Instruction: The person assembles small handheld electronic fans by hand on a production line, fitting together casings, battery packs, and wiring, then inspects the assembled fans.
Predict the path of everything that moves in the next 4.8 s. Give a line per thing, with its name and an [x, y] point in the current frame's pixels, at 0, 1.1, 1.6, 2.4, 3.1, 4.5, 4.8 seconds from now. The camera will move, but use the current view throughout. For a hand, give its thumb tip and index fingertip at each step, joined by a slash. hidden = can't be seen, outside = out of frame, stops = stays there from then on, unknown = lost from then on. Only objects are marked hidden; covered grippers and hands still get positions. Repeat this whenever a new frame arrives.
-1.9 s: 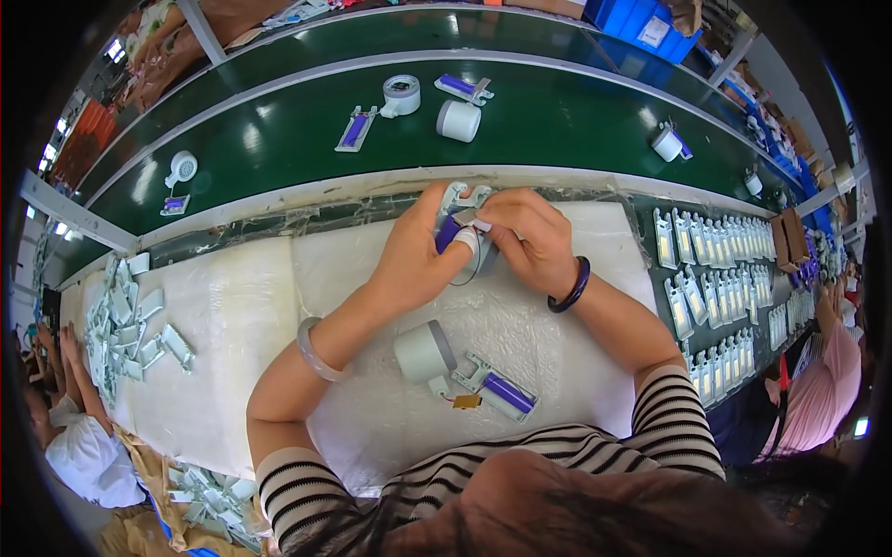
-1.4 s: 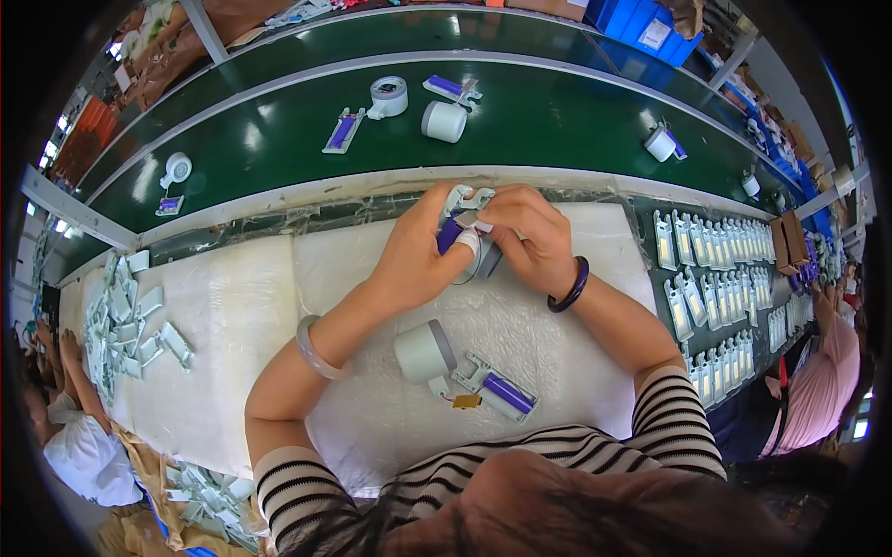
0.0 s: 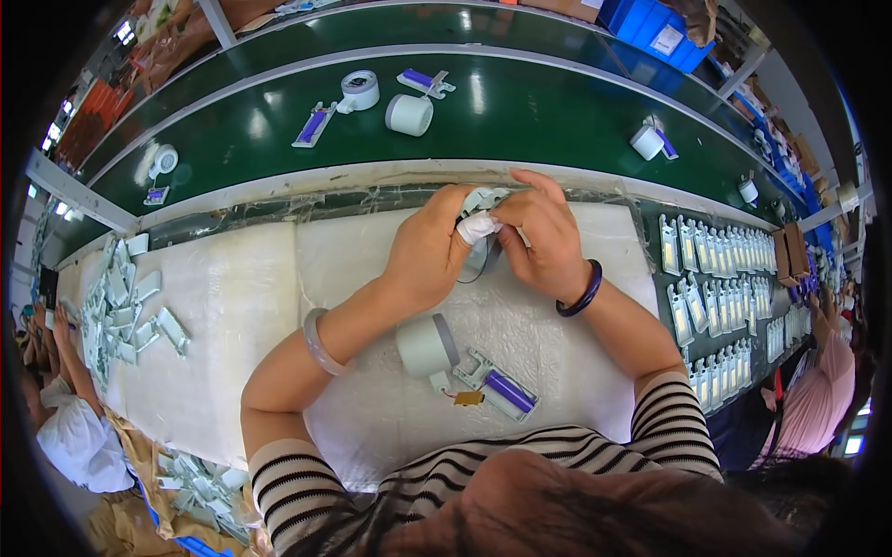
mint handheld fan with wired battery handle: [481, 230] [511, 193] [516, 196] [512, 198] [512, 197] [451, 94] [451, 94]
mint handheld fan with wired battery handle: [415, 102] [415, 102] [415, 102] [415, 102] [415, 102] [546, 222] [546, 221]
left hand: [478, 227]/[481, 194] [461, 179]/[451, 175] [457, 185]/[453, 176] [451, 190]/[448, 181] [451, 192]/[447, 185] [504, 267]/[505, 216] [454, 190]/[470, 161]
right hand: [500, 228]/[494, 219] [506, 218]/[514, 169] [512, 218]/[518, 170] [508, 221]/[514, 173] [509, 222]/[514, 174] [501, 192]/[482, 200] [513, 191]/[489, 201]

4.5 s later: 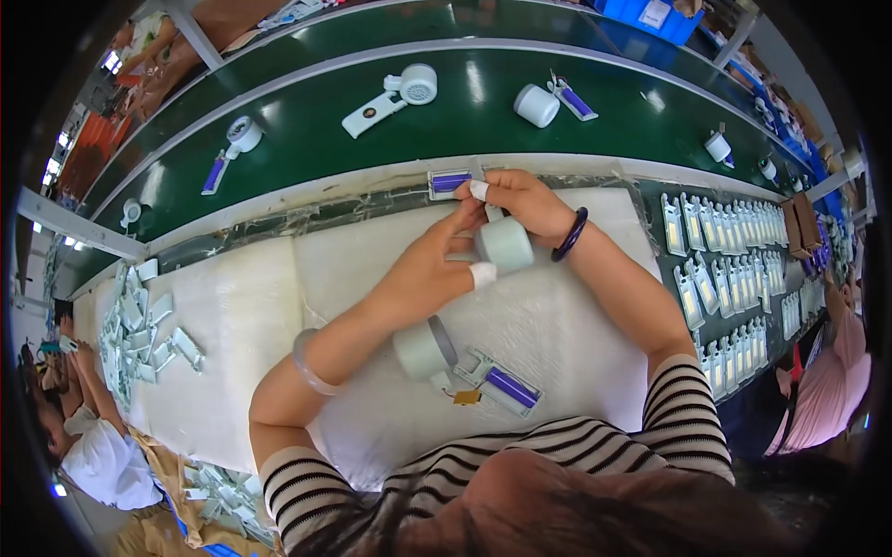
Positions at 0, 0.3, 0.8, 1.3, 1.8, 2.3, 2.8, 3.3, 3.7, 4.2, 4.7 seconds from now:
mint handheld fan with wired battery handle: [488, 220] [495, 217] [492, 221] [450, 216] [451, 218] [457, 217] [457, 218] [456, 216] [457, 219] stops
left hand: [479, 262]/[479, 209] [427, 187]/[441, 156] [449, 200]/[437, 170] [440, 185]/[452, 179] [446, 217]/[460, 181] [455, 226]/[465, 186] [456, 230]/[469, 187] [462, 230]/[466, 194] [470, 217]/[477, 185] stops
right hand: [475, 184]/[459, 193] [488, 182]/[465, 194] [494, 215]/[484, 210] [494, 198]/[486, 180] [495, 205]/[484, 191] [495, 211]/[484, 202] [495, 214]/[483, 204] [496, 210]/[484, 200] [495, 212]/[486, 202] [497, 210]/[486, 201] [493, 219]/[483, 210]

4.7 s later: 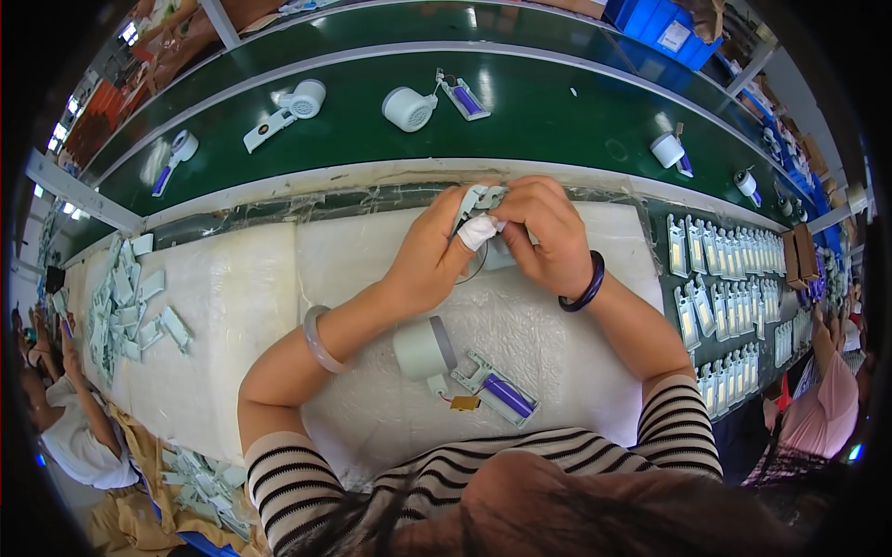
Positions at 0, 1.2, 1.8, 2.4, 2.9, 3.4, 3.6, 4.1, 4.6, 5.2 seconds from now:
mint handheld fan with wired battery handle: [481, 226] [474, 244] [466, 241] [532, 225] [542, 222] [523, 209] [527, 211] [519, 213] [504, 204] [511, 195]
left hand: [486, 225]/[492, 193] [493, 225]/[495, 216] [480, 229]/[491, 223] [458, 213]/[477, 194] [468, 209]/[486, 193] [460, 197]/[465, 182] [469, 200]/[467, 184] [462, 208]/[459, 192] [453, 188]/[450, 192] [448, 185]/[446, 176]
right hand: [505, 226]/[498, 215] [510, 229]/[501, 223] [503, 234]/[497, 218] [493, 368]/[476, 331] [509, 416]/[481, 395] [495, 262]/[505, 222] [496, 267]/[493, 216] [496, 263]/[492, 218] [499, 238]/[502, 185] [492, 234]/[495, 179]

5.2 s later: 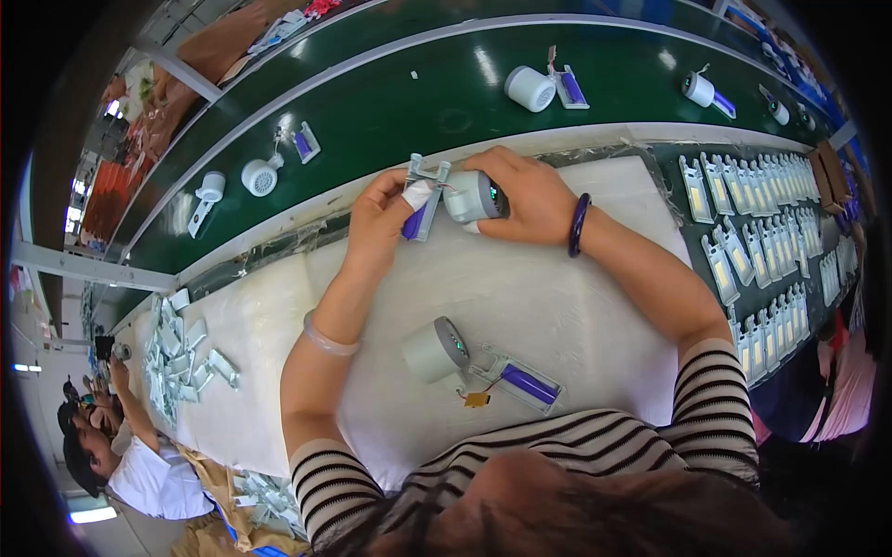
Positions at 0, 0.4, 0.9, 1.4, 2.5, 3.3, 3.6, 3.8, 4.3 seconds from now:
mint handheld fan with wired battery handle: [446, 198] [445, 198] [449, 201] [455, 197] [301, 160] stops
mint handheld fan with wired battery handle: [279, 163] [279, 163] [279, 163] [279, 163] [240, 186] [351, 209] [433, 306] [440, 279] [486, 221]
left hand: [424, 186]/[423, 176] [421, 186]/[419, 175] [416, 188]/[416, 177] [416, 184]/[419, 175] [273, 175]/[261, 175] [409, 198]/[425, 165] [472, 317]/[502, 287] [439, 310]/[460, 277] [424, 237]/[427, 183]
right hand: [482, 223]/[470, 167] [483, 221]/[466, 169] [485, 222]/[465, 170] [483, 222]/[468, 168] [503, 200]/[489, 181] [483, 205]/[455, 163] [508, 243]/[486, 235] [511, 256]/[491, 248] [473, 237]/[455, 240]

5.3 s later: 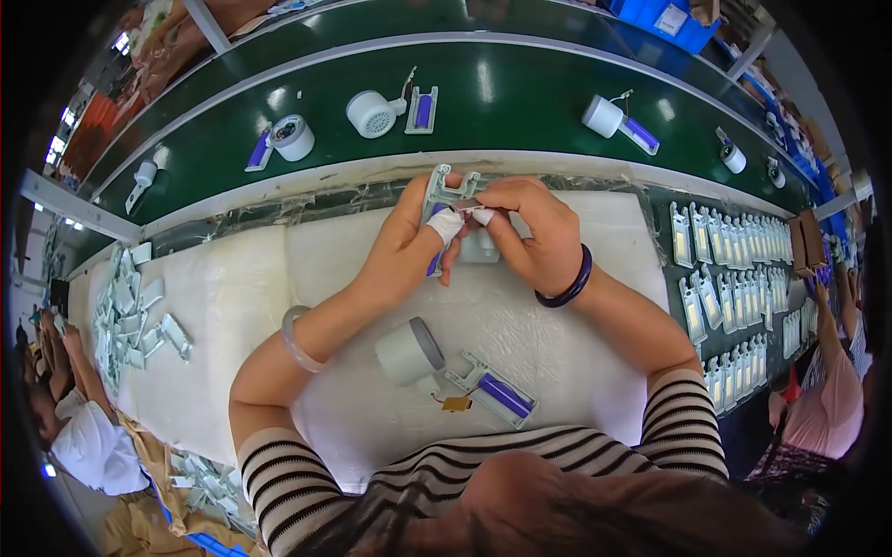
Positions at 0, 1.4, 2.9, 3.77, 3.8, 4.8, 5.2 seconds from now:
mint handheld fan with wired battery handle: [460, 226] [458, 230] [452, 240] [439, 221] [441, 215] [462, 183] [463, 184]
left hand: [446, 214]/[461, 182] [453, 239]/[463, 187] [468, 237]/[473, 192] [446, 203]/[460, 188] [443, 199]/[457, 183] [408, 175]/[406, 170] [417, 179]/[416, 168]
right hand: [490, 214]/[484, 199] [491, 226]/[481, 214] [498, 226]/[484, 220] [473, 238]/[484, 178] [466, 241]/[478, 173] [483, 205]/[495, 145] [481, 203]/[495, 144]

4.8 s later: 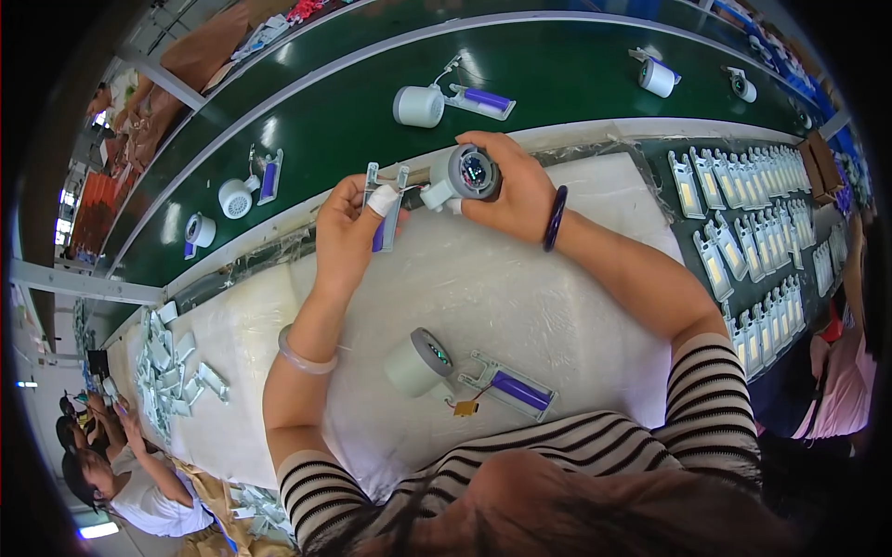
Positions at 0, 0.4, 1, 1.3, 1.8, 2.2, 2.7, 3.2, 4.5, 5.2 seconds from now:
mint handheld fan with wired battery handle: [428, 189] [428, 190] [433, 191] [434, 190] [435, 191] [437, 191] [438, 190] [441, 192] [394, 113] [394, 113]
mint handheld fan with wired battery handle: [249, 188] [249, 188] [249, 188] [249, 188] [249, 188] [249, 188] [249, 188] [249, 188] [195, 231] [191, 226]
left hand: [385, 190]/[385, 185] [394, 192]/[394, 180] [394, 198]/[399, 186] [392, 193]/[396, 191] [391, 193]/[393, 194] [392, 196]/[393, 191] [393, 197]/[396, 189] [398, 200]/[402, 195] [216, 215]/[203, 216] [209, 211]/[203, 215]
right hand: [468, 200]/[463, 138] [466, 199]/[464, 138] [469, 198]/[467, 137] [468, 198]/[467, 136] [466, 198]/[468, 136] [466, 197]/[468, 136] [466, 198]/[467, 137] [466, 199]/[466, 138] [502, 174]/[480, 143] [503, 174]/[477, 159]

